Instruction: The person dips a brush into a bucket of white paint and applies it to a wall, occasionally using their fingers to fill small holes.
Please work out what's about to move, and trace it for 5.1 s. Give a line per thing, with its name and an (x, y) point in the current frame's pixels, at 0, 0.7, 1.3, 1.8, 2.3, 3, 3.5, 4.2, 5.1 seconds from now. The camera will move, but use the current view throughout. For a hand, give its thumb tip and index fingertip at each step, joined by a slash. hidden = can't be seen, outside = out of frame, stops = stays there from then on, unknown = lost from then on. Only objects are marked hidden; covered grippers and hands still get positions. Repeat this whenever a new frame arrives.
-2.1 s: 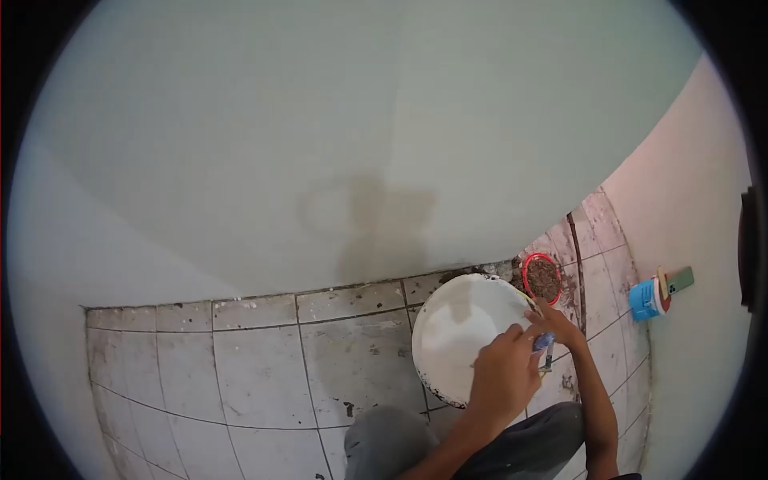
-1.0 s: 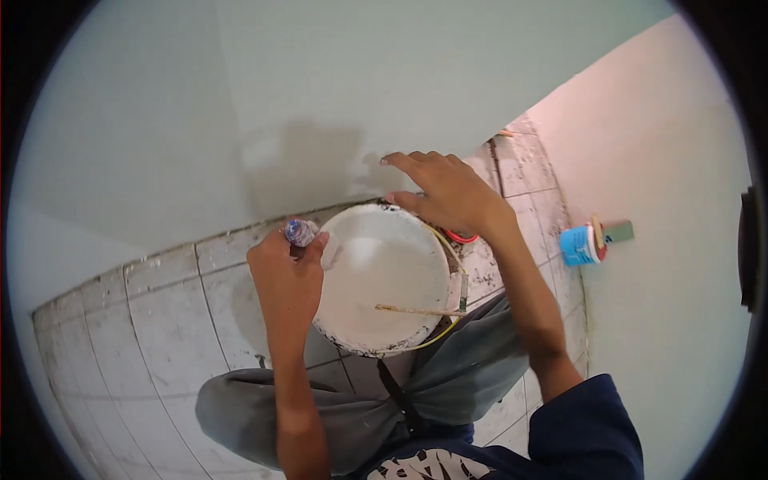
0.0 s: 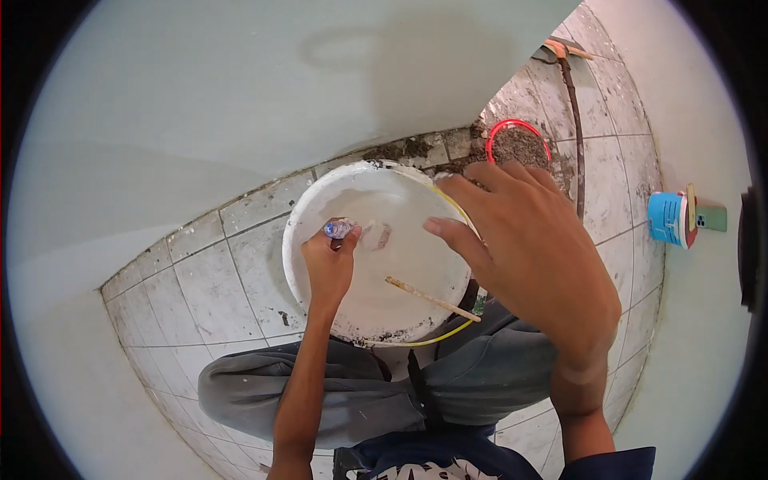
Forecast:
paintbrush with blue handle: (356, 233) (309, 235) (291, 251) (274, 253) (288, 255) (307, 242) (307, 243) (302, 244) (321, 268)
left hand: (356, 230)/(351, 229) (275, 221)/(278, 225) (238, 233)/(250, 235) (233, 238)/(238, 240) (240, 241)/(244, 249) (258, 235)/(269, 247) (255, 239)/(263, 242) (256, 239)/(269, 240) (317, 278)/(308, 255)
right hand: (451, 221)/(464, 197) (428, 229)/(406, 191) (398, 324)/(384, 252) (396, 293)/(308, 255) (360, 269)/(306, 251) (396, 239)/(333, 204) (415, 234)/(344, 195) (429, 237)/(347, 183) (364, 242)/(286, 184)

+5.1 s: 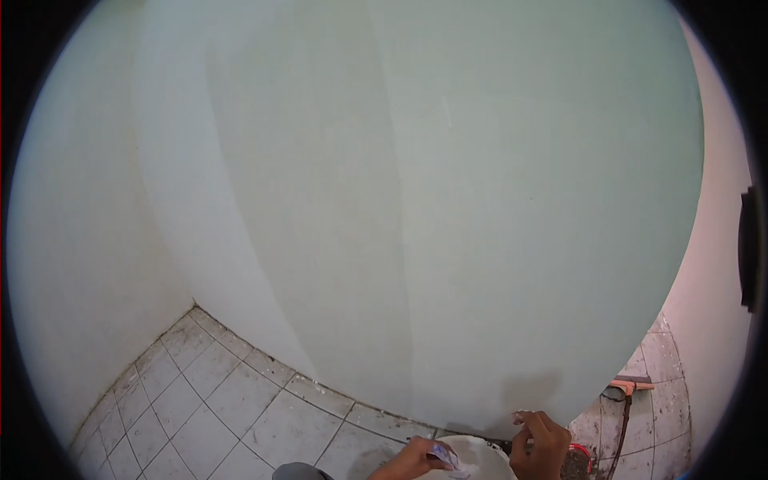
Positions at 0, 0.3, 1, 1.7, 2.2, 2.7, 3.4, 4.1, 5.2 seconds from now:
paintbrush with blue handle: (451, 463) (456, 473) (376, 397) (402, 315) (393, 328) (413, 402) (411, 405) (416, 396) (404, 339)
left hand: (447, 466)/(450, 456) (451, 476)/(459, 465) (377, 413)/(379, 403) (398, 333)/(401, 325) (385, 334)/(393, 326) (402, 408)/(413, 402) (403, 418)/(413, 411) (409, 408)/(414, 405) (400, 346)/(406, 339)
right hand: (522, 430)/(519, 418) (534, 433)/(526, 421) (568, 308)/(557, 293) (531, 341)/(529, 299) unknown

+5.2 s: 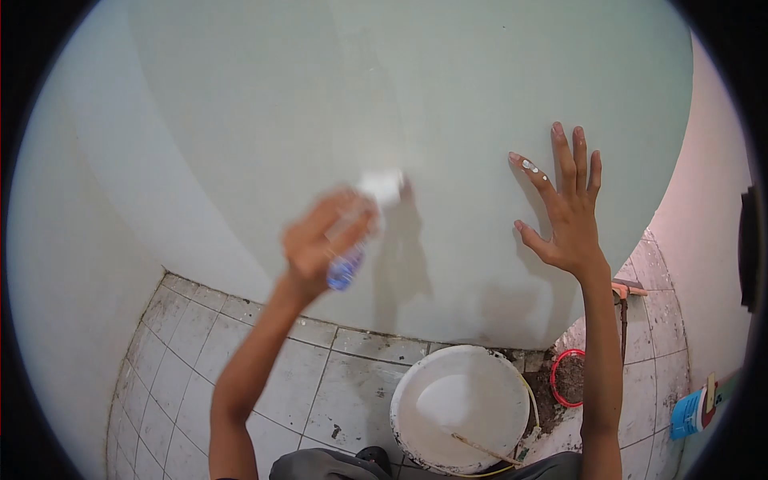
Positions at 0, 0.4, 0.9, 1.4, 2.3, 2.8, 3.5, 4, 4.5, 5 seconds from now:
paintbrush with blue handle: (368, 216) (399, 303) (312, 155) (395, 305) (351, 209) (392, 338) (392, 341) (407, 341) (386, 313) (393, 333)
left hand: (365, 228)/(371, 213) (394, 320)/(401, 313) (314, 172)/(315, 153) (387, 319)/(395, 309) (355, 221)/(360, 208) (384, 347)/(393, 338) (378, 367)/(393, 344) (393, 350)/(395, 353) (386, 312)/(389, 325) (392, 339)/(393, 349)

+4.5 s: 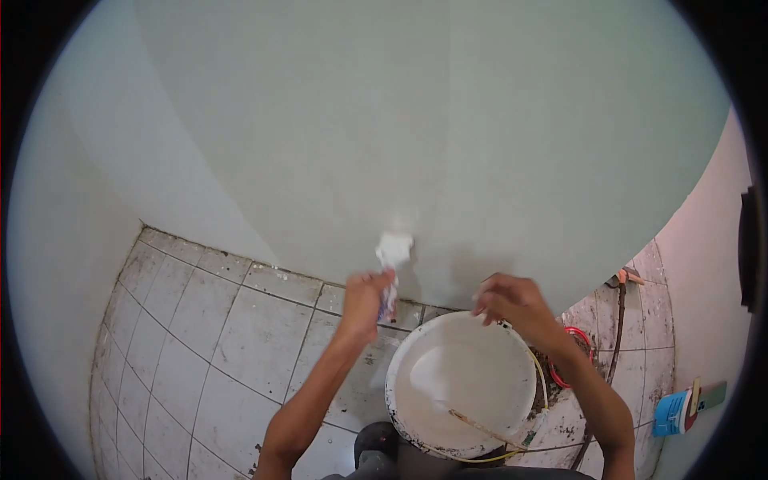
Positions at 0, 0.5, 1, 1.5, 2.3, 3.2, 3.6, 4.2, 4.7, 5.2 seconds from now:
paintbrush with blue handle: (391, 269) (393, 293) (371, 219) (373, 210) (388, 269) (395, 317) (378, 211) (407, 238) (415, 264) (396, 306)
left hand: (392, 267)/(394, 284) (391, 301)/(392, 312) (366, 239)/(374, 254) (371, 224)/(383, 245) (385, 285)/(391, 294) (392, 324)/(396, 333) (379, 243)/(394, 255) (405, 256)/(416, 267) (413, 271)/(420, 282) (392, 317)/(396, 324)
right hand: (487, 296)/(481, 300) (537, 238)/(548, 182) unknown

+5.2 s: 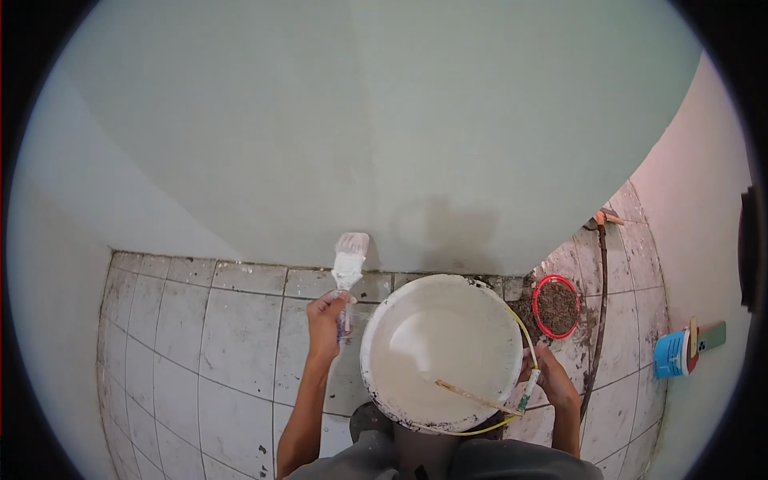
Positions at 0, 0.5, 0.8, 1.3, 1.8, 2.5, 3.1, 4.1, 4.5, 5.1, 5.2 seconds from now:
paintbrush with blue handle: (347, 281) (411, 358) (449, 370) (466, 358) (452, 361) (402, 352) (405, 348) (406, 342) (397, 339) (404, 349) (402, 345)
white paint bucket with yellow handle: (442, 354) (460, 361) (467, 364) stops
left hand: (344, 293)/(350, 300) (391, 374)/(370, 388) (433, 378)/(412, 376) (451, 363)/(439, 358) (427, 378)/(420, 364) (377, 356)/(378, 367) (379, 348)/(377, 361) (379, 346)/(377, 358) (372, 342)/(372, 354) (377, 346)/(376, 358) (380, 347)/(379, 358)
right hand: (544, 341)/(521, 357) (557, 347)/(535, 364) (566, 354)/(543, 363) (567, 353)/(543, 362) (570, 349)/(550, 350) (566, 346)/(553, 345) (561, 336)/(556, 332) (472, 295)/(472, 284) (475, 292)/(475, 280) (484, 294)/(487, 284) (484, 295)/(486, 286)

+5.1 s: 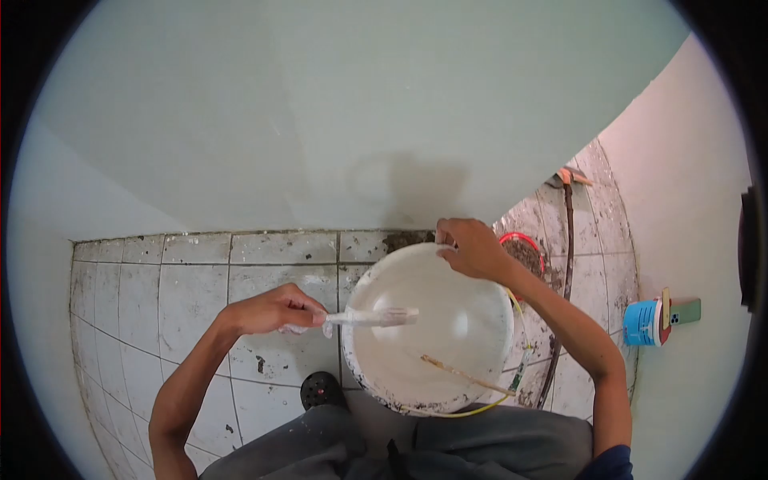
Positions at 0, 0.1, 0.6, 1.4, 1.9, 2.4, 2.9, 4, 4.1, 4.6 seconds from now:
paintbrush with blue handle: (355, 318) (353, 314) (348, 308) (335, 315) (336, 334) (292, 263) (243, 206) (307, 259) (300, 251) (307, 248)
left hand: (325, 317)/(325, 329) (328, 318)/(329, 330) (318, 314)/(322, 324) (310, 329)/(315, 340) (315, 339)/(310, 355) (290, 281)/(295, 290) (244, 231)/(256, 246) (308, 268)/(315, 277) (303, 259)/(310, 269) (306, 261)/(312, 271)
right hand: (443, 254)/(446, 242) (443, 254)/(446, 244) (441, 249)/(448, 241) (447, 173)/(446, 160) (449, 180)/(446, 164) (462, 180)/(448, 150) (463, 186)/(448, 155) stops

